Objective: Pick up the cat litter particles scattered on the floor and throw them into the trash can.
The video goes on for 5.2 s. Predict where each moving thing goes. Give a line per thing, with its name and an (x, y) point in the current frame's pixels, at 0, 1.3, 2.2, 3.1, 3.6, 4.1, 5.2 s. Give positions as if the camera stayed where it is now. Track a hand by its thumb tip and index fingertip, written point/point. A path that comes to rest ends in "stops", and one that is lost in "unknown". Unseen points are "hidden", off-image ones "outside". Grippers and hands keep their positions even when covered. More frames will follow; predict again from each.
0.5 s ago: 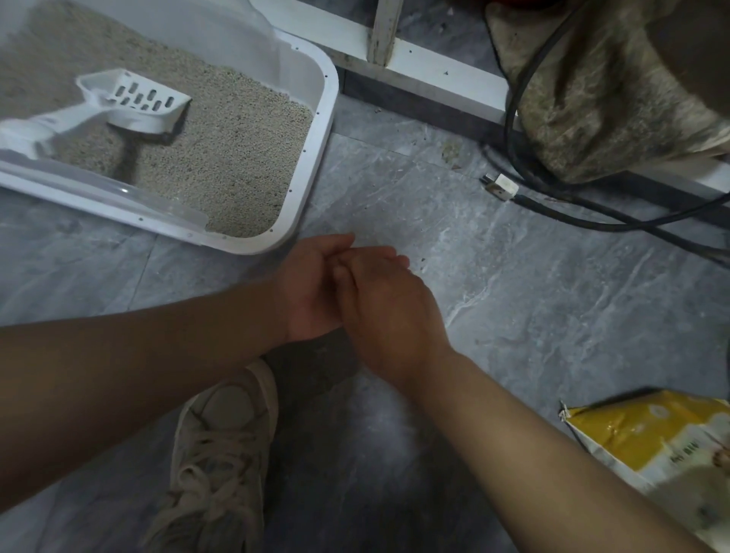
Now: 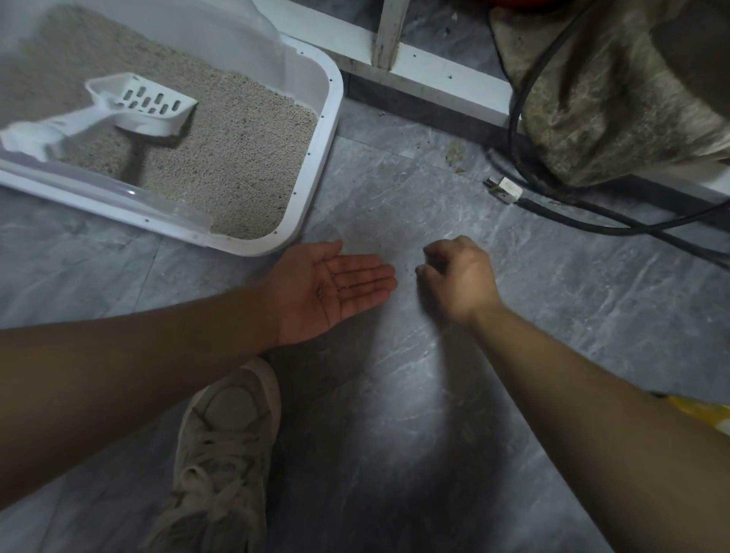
right hand: (425, 265)/(430, 256) (352, 283)/(345, 272) unknown

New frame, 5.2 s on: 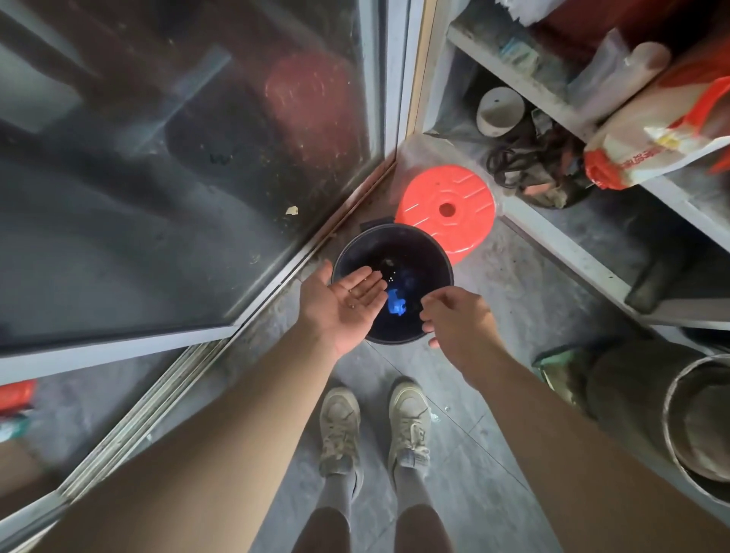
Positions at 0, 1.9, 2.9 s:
left hand: (333, 263)/(375, 274) (353, 224)/(398, 233) (405, 277)/(414, 274)
right hand: (433, 303)/(418, 306) (393, 249)/(379, 247) (428, 270)/(398, 273)

